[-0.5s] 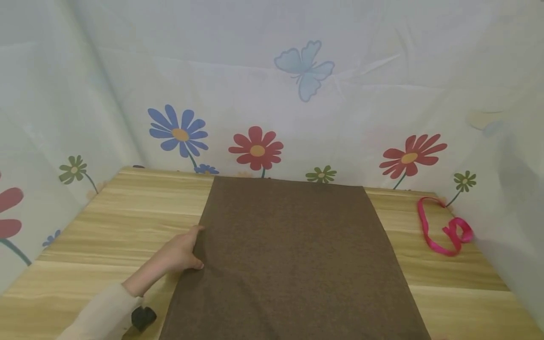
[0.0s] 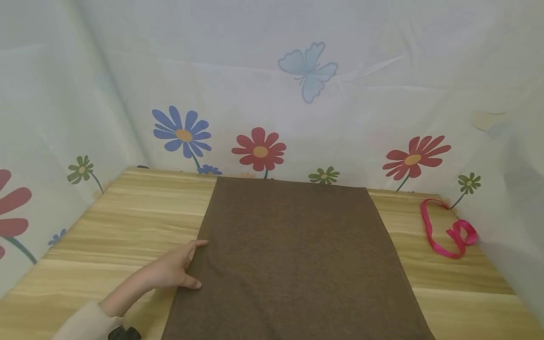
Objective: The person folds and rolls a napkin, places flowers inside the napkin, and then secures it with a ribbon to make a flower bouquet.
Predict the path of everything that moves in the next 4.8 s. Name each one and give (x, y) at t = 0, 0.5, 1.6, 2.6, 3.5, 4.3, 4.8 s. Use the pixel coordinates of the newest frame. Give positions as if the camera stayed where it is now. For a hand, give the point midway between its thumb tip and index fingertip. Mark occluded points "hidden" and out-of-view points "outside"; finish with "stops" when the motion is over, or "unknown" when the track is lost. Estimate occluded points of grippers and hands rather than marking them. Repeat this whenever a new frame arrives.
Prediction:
brown cloth napkin: (294, 259) (294, 260) (283, 255) (271, 248) (260, 240) stops
left hand: (202, 260) (191, 285) (186, 291) stops

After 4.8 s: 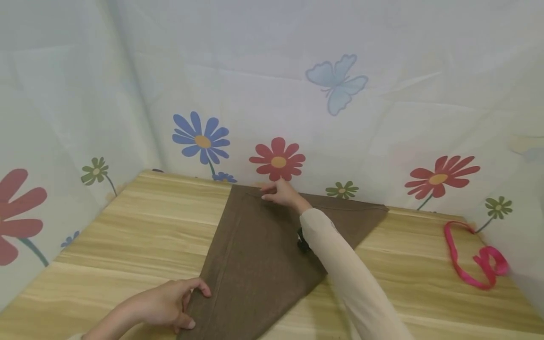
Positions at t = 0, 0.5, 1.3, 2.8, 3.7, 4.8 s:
brown cloth napkin: (272, 253) (274, 252) (275, 253) (308, 275) stops
left hand: (201, 306) (206, 292) (218, 303) (235, 287) (237, 285) (224, 299)
right hand: (258, 194) (304, 201) (336, 214) (397, 271) (347, 229) (322, 215)

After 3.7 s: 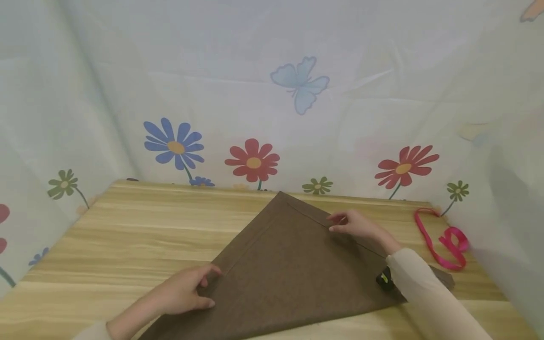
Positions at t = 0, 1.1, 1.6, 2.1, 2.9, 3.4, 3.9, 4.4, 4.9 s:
left hand: (216, 286) (204, 302) (203, 284) (203, 277) (200, 281) (194, 294) (191, 297) stops
right hand: (323, 223) (300, 211) (296, 196) (294, 196) (298, 203) (341, 229) (386, 258) (391, 265) (389, 262)

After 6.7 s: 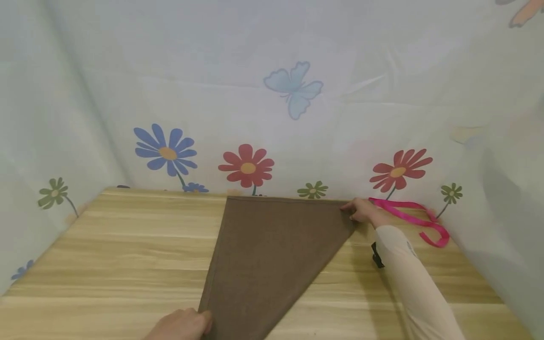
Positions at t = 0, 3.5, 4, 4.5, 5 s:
left hand: outside outside (227, 334) outside outside

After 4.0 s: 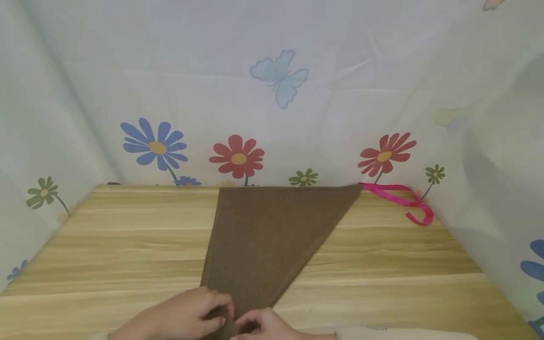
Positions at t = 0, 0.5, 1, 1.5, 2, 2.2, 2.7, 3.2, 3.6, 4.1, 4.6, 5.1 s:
left hand: (225, 318) (231, 326) (234, 331) (234, 333) (234, 328) (233, 319) (244, 300) (246, 300) (248, 301) (250, 298) stops
right hand: (232, 331) (238, 315) (244, 318) (246, 316) (244, 322) (244, 322) (249, 309) (254, 299) (259, 298) (263, 294) (259, 301) (260, 300)

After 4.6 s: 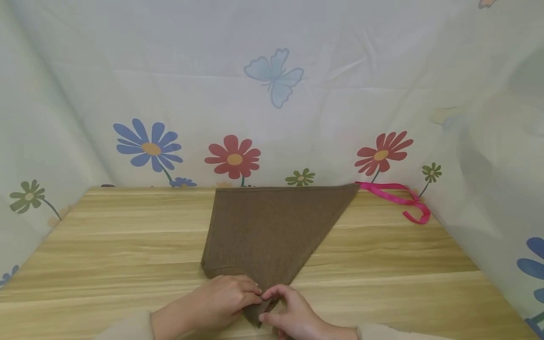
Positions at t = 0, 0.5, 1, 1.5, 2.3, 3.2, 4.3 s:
brown cloth napkin: (262, 238) (262, 238) (263, 237) (265, 235) (270, 233) stops
left hand: (247, 300) (249, 299) (252, 294) (260, 284) (255, 282) (261, 275) (262, 280)
right hand: (256, 303) (257, 303) (259, 303) (266, 294) (273, 283) (276, 278) (274, 289)

